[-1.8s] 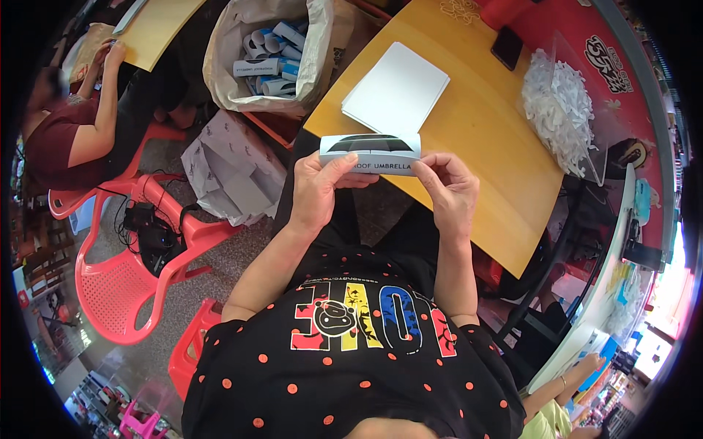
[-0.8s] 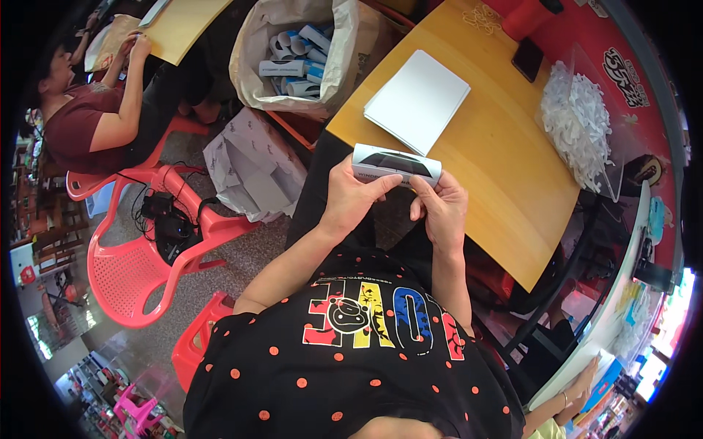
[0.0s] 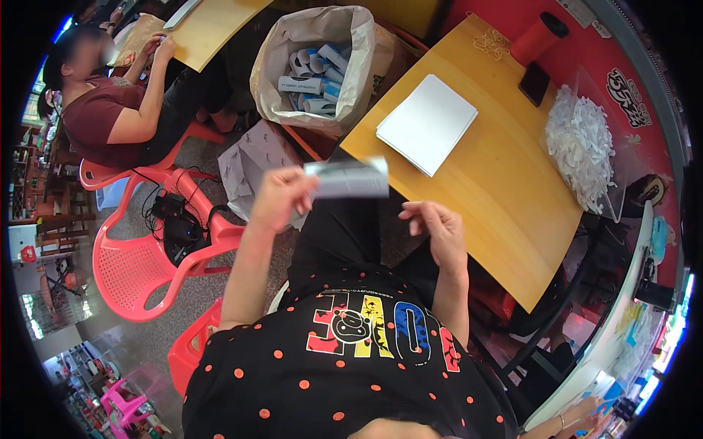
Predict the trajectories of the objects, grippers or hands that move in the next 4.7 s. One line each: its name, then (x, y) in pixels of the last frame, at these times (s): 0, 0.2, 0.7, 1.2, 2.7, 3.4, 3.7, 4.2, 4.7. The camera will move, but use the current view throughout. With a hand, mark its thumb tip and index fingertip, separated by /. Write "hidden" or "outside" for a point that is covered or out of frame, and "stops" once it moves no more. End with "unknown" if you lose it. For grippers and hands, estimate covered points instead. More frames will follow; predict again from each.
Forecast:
printed paper umbrella sleeve: (346, 179) (306, 70) hidden hidden hidden hidden hidden hidden hidden
printed paper umbrella sleeve: (427, 123) (427, 123) (427, 123) (423, 121) (425, 130) (389, 197) (376, 203) (393, 211) (393, 201)
left hand: (314, 177)/(312, 188) (281, 105)/(288, 107) (272, 329)/(272, 326) (348, 231)/(354, 225) (274, 327)/(272, 331) (367, 169)/(378, 154) (358, 189)/(368, 171) (359, 220)/(385, 226) (363, 217)/(374, 213)
right hand: (420, 206)/(406, 209) (439, 192)/(431, 190) (427, 177)/(437, 153) (432, 170)/(431, 158) (427, 177)/(426, 171) (420, 248)/(422, 241) (415, 244)/(415, 238) (427, 204)/(424, 205) (429, 207)/(428, 204)

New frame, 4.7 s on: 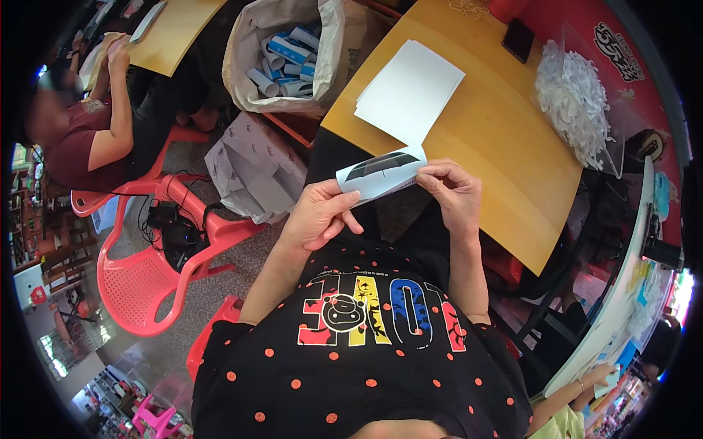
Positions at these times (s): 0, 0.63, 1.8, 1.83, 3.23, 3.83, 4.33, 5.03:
printed paper umbrella sleeve: (381, 176) (380, 173) (381, 181) (380, 181) (379, 159) (379, 161) (381, 165) (372, 164)
left hand: (353, 196)/(365, 189) (361, 187)/(366, 180) (360, 182)/(373, 178) (359, 181)/(373, 178) (375, 180)/(375, 167) (368, 181)/(371, 168) (372, 189)/(371, 174) (363, 187)/(362, 172)

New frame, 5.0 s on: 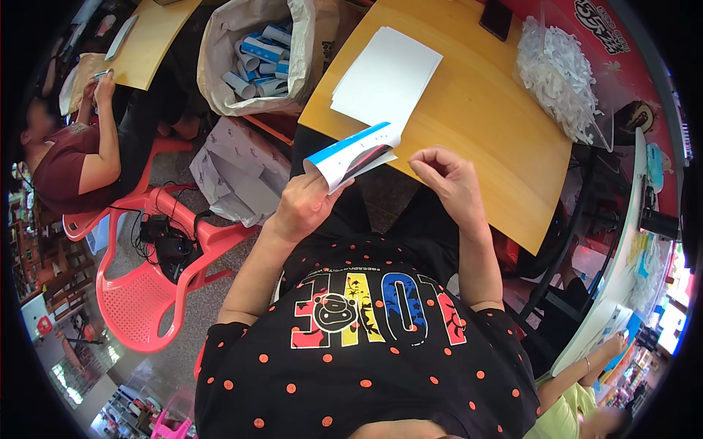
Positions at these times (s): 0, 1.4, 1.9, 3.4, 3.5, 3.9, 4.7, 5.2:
printed paper umbrella sleeve: (353, 157) (362, 138) (373, 147) (328, 152) (311, 142) (258, 19) hidden hidden
printed paper umbrella sleeve: (388, 78) (388, 78) (388, 78) (388, 78) (388, 78) (388, 78) (386, 80) (369, 175)
left hand: (346, 182)/(343, 167) (334, 139)/(350, 137) (348, 148)/(363, 146) (286, 153)/(292, 163) (274, 148)/(280, 157) (252, 47)/(250, 47) (306, 159)/(319, 160) (349, 167)/(359, 147)
right hand: (414, 166)/(412, 167) (464, 136)/(467, 131) (423, 151)/(425, 152) (412, 159)/(402, 163) (420, 153)/(408, 158) (433, 155)/(419, 156) (412, 133)/(406, 120) (421, 199)/(420, 195)

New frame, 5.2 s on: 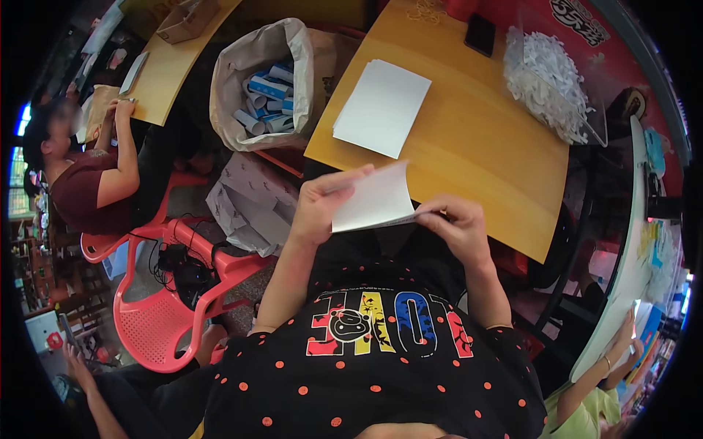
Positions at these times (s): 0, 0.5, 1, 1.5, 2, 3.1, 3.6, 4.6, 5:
printed paper umbrella sleeve: (371, 199) (385, 189) (384, 192) (379, 185) (378, 186) (378, 188) (368, 181) (367, 178) (364, 178)
left hand: (353, 192)/(361, 174) (351, 209)/(368, 186) (360, 212)/(372, 202) (358, 200)/(368, 191) (355, 198)/(367, 190) (367, 200)/(374, 192) (361, 199)/(365, 188) (360, 198)/(362, 186) (358, 198)/(359, 185)
right hand: (420, 217)/(419, 214) (424, 183)/(420, 179) (423, 190)/(427, 188) (417, 186)/(423, 186) (415, 183)/(414, 178) (409, 182)/(403, 179) (412, 191)/(410, 179) (405, 188)/(406, 179) (404, 185)/(404, 178)

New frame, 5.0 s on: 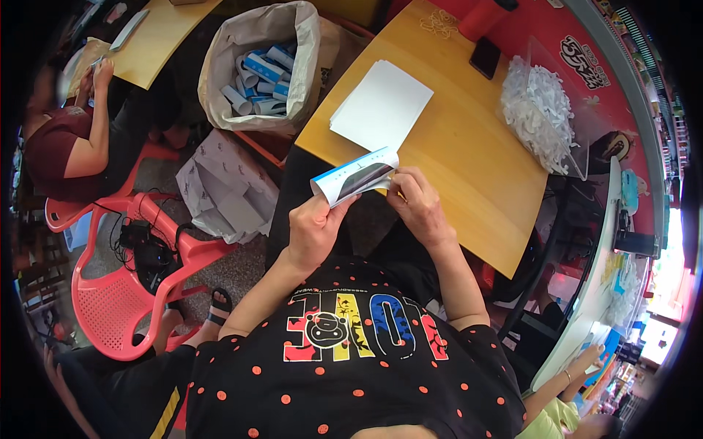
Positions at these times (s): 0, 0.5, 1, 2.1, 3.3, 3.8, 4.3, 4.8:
printed paper umbrella sleeve: (356, 177) (357, 181) (356, 189) (355, 192) (349, 178) (352, 168) (363, 174) (364, 181)
left hand: (347, 196)/(350, 184) (347, 202)/(346, 189) (346, 210)/(345, 198) (340, 213)/(343, 199) (338, 195)/(342, 183) (331, 172)/(340, 167) (343, 180)/(351, 174) (356, 187)/(353, 180)
right hand: (393, 190)/(396, 183) (401, 182)/(400, 181) (392, 197)/(392, 197) (392, 194)/(390, 194) (567, 136)/(560, 134) (420, 175)/(425, 170) (405, 179)/(411, 186) (387, 187)/(383, 179)

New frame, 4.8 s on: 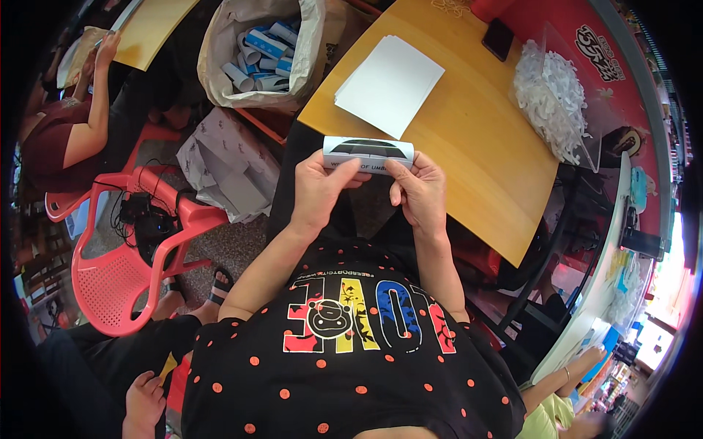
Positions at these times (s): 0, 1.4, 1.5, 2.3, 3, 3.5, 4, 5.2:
printed paper umbrella sleeve: (368, 156) (268, 30) (266, 28) hidden hidden hidden hidden hidden
printed paper umbrella sleeve: (390, 86) (390, 86) (390, 86) (368, 94) (374, 174) (382, 152) (380, 152) (372, 156)
left hand: (359, 162)/(356, 154) (256, 37)/(253, 33) (260, 39)/(255, 34) (300, 119)/(336, 129) (351, 183)/(378, 181) (353, 174)/(366, 169) (366, 171)/(372, 157) (347, 158)/(362, 156)
right hand: (392, 162)/(389, 154) (411, 152)/(401, 149) (406, 153)/(400, 148) (409, 149)/(406, 135) (419, 162)/(412, 163) (431, 158)/(431, 152) (426, 155)/(428, 153) (413, 156)/(410, 156)

